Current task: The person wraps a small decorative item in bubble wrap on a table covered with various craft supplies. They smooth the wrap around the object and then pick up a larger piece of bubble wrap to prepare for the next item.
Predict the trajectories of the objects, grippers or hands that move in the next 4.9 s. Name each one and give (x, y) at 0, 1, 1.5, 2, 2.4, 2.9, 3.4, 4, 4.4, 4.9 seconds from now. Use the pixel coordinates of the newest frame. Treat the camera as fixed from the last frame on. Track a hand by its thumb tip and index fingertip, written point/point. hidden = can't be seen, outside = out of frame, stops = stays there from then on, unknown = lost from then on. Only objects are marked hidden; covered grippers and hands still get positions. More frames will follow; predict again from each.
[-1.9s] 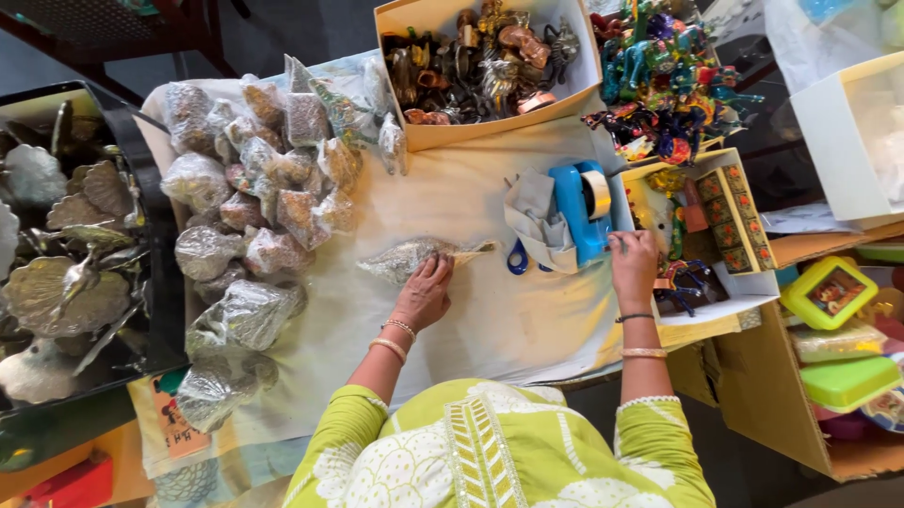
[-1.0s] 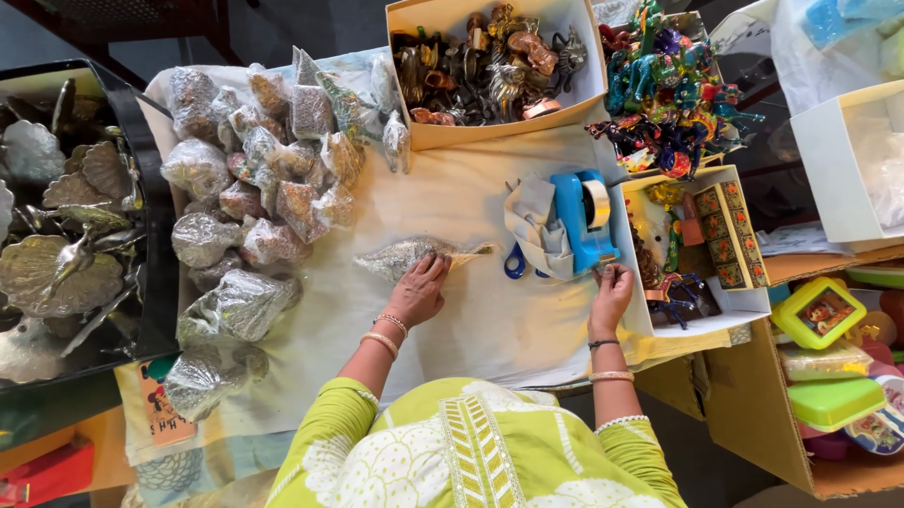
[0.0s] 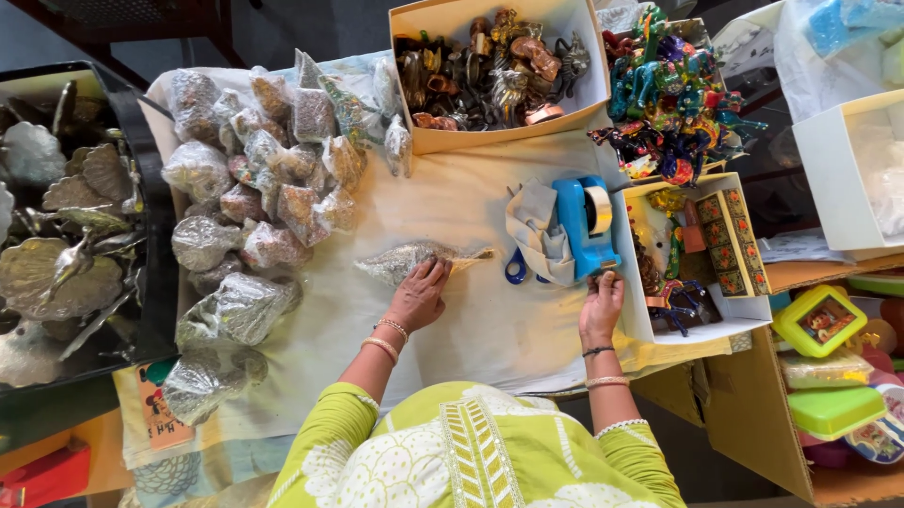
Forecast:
left hand: (438, 299)/(449, 262) (442, 301)/(450, 262) (442, 304)/(446, 265) (442, 301)/(448, 260) (442, 291)/(448, 261) (449, 270)/(450, 253) (458, 276)/(459, 260) (452, 265)/(457, 254) (465, 267)/(465, 247) (463, 261)/(459, 255)
right hand: (614, 274)/(609, 273) (457, 258)/(459, 258) (452, 259)/(456, 255) (455, 263)/(456, 254) (456, 265)/(465, 249) (497, 270)/(504, 254) (468, 266)/(468, 260) (465, 255)/(468, 249) stops

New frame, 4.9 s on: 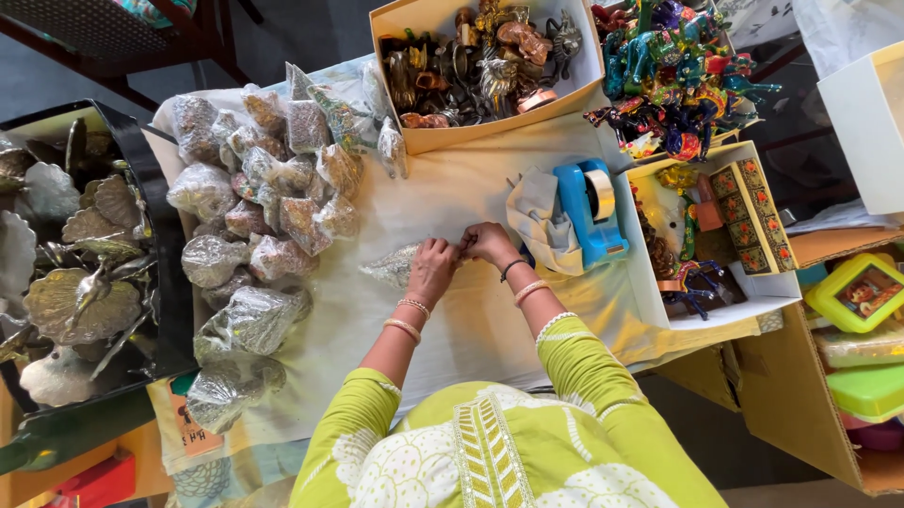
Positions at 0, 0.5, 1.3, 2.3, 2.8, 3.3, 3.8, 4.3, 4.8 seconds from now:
left hand: (459, 261)/(454, 255) (452, 254)/(454, 245) (443, 272)/(457, 254) (446, 278)/(460, 256) (442, 275)/(459, 256) (441, 276)/(457, 258) stops
right hand: (462, 255)/(464, 250) (462, 251)/(464, 248) (461, 247)/(462, 242) (630, 233)/(633, 227) (620, 234)/(625, 237) (620, 255)/(627, 256) (604, 296)/(605, 296) (465, 261)/(469, 258) (459, 255)/(463, 253)

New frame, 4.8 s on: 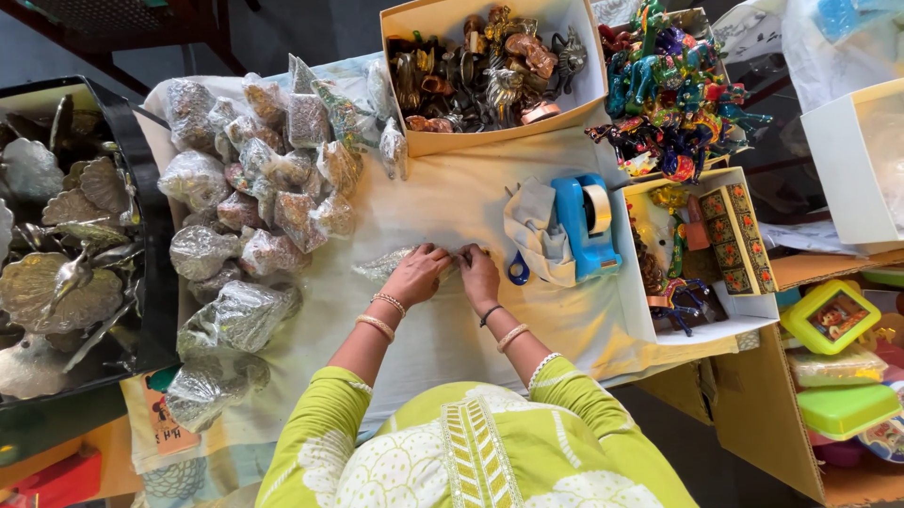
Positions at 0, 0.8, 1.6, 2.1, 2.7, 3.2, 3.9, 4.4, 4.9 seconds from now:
left hand: (434, 279)/(449, 260) (438, 282)/(449, 257) (451, 266)/(450, 262) (451, 264)/(451, 260) (450, 267)/(455, 257) (449, 271)/(453, 257) (449, 281)/(458, 264) (448, 282)/(457, 264) (457, 274)/(464, 259)
right hand: (458, 256)/(462, 254) (457, 255)/(469, 250) (478, 264)/(477, 252) (482, 259)/(481, 248) (460, 263)/(461, 250) (459, 261)/(459, 254) (473, 278)/(461, 258) (482, 279)/(464, 263) (507, 265)/(500, 248)

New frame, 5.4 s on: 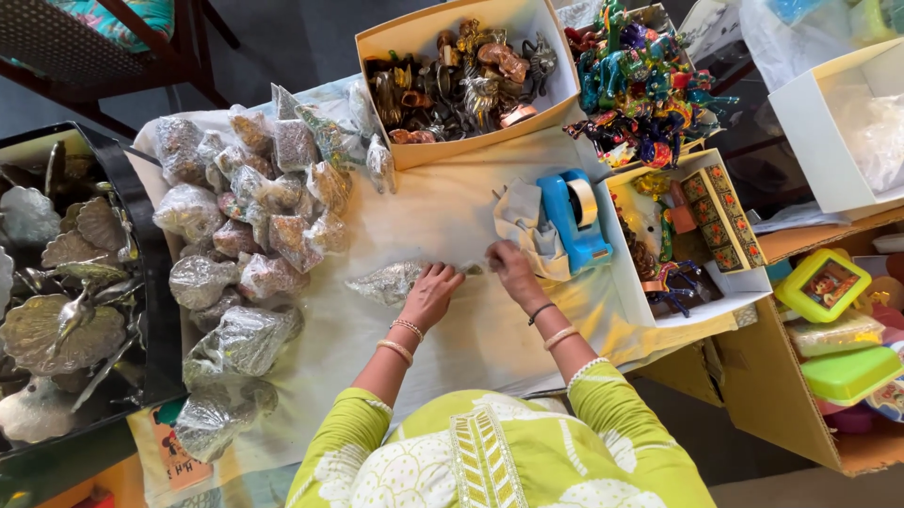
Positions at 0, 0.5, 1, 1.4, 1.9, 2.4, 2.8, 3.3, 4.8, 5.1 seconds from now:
left hand: (445, 290)/(460, 278) (444, 290)/(465, 276) (443, 291)/(465, 274) (444, 291)/(465, 273) (444, 292)/(461, 272) (449, 312)/(456, 294) stops
right hand: (490, 260)/(489, 254) (478, 269)/(482, 265) (471, 272)/(472, 264) (474, 270)/(473, 265) (481, 281)/(470, 270) (478, 284)/(468, 274) (480, 290)/(468, 274) (482, 292)/(468, 275) (600, 257)/(605, 251) (594, 255)/(600, 252)

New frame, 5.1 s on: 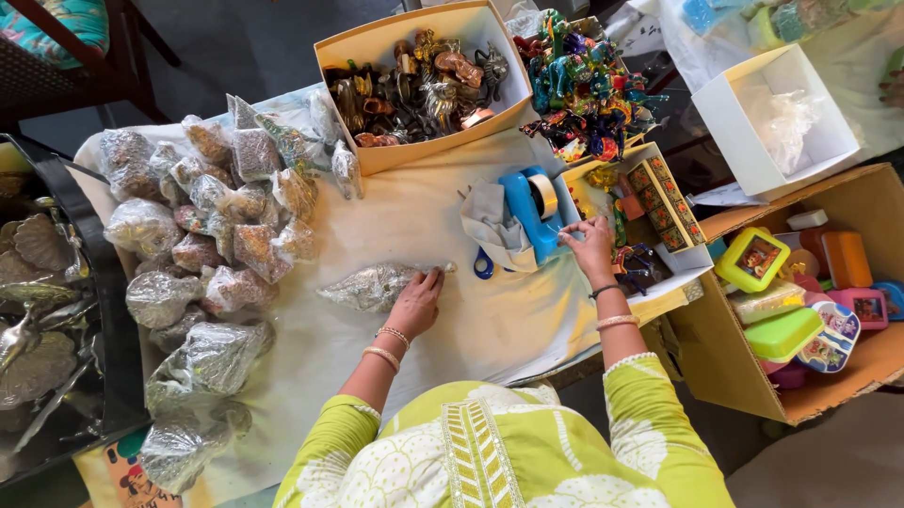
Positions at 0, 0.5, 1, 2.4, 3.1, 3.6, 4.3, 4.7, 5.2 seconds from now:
right hand: (559, 235)/(564, 232) (565, 248)/(573, 244) (568, 252)/(568, 254) (573, 249)/(571, 250) (460, 271)/(463, 271) (445, 265)/(451, 264) (450, 268)/(457, 260) (448, 269)/(441, 262) (446, 268)/(440, 263)

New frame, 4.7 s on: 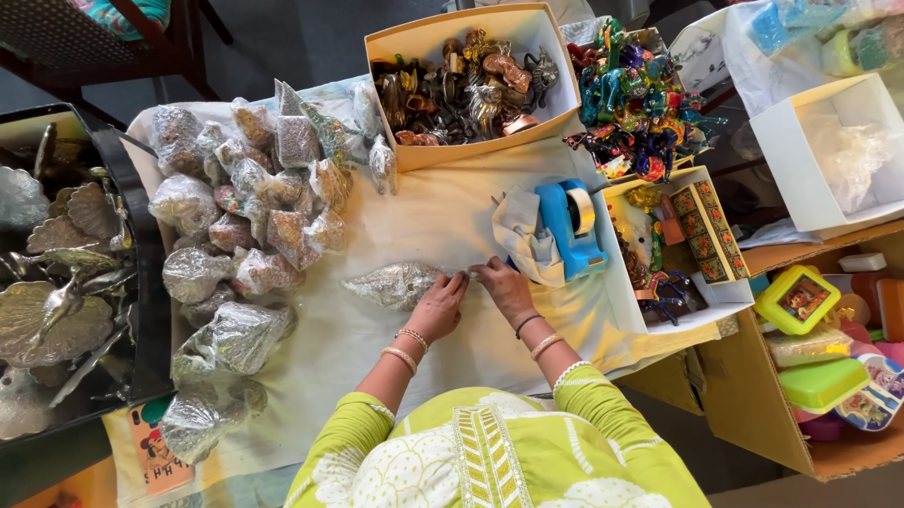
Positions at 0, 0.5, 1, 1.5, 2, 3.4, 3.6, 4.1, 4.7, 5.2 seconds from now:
bubble-wrapped leaf-shaped ornament: (400, 284) (399, 284) (402, 287) (403, 289) (406, 301) (375, 323) (372, 299) (350, 314) (397, 312) (381, 307)
left hand: (454, 313)/(466, 277) (454, 314)/(465, 277) (452, 318)/(467, 283) (373, 303)/(346, 295) (357, 294)/(360, 298) (314, 321)/(326, 297) (310, 332)/(316, 304) (333, 341)/(338, 322) (377, 327)/(386, 309) (379, 330)/(374, 309)
right hand: (479, 277)/(472, 269) (476, 275)/(471, 269) (474, 281)/(470, 269) (473, 291)/(467, 280) (480, 294)/(471, 288) (438, 318)/(433, 337) (427, 315)/(426, 331) (406, 329)/(399, 343) (416, 307)/(401, 305) (408, 300)/(391, 299)

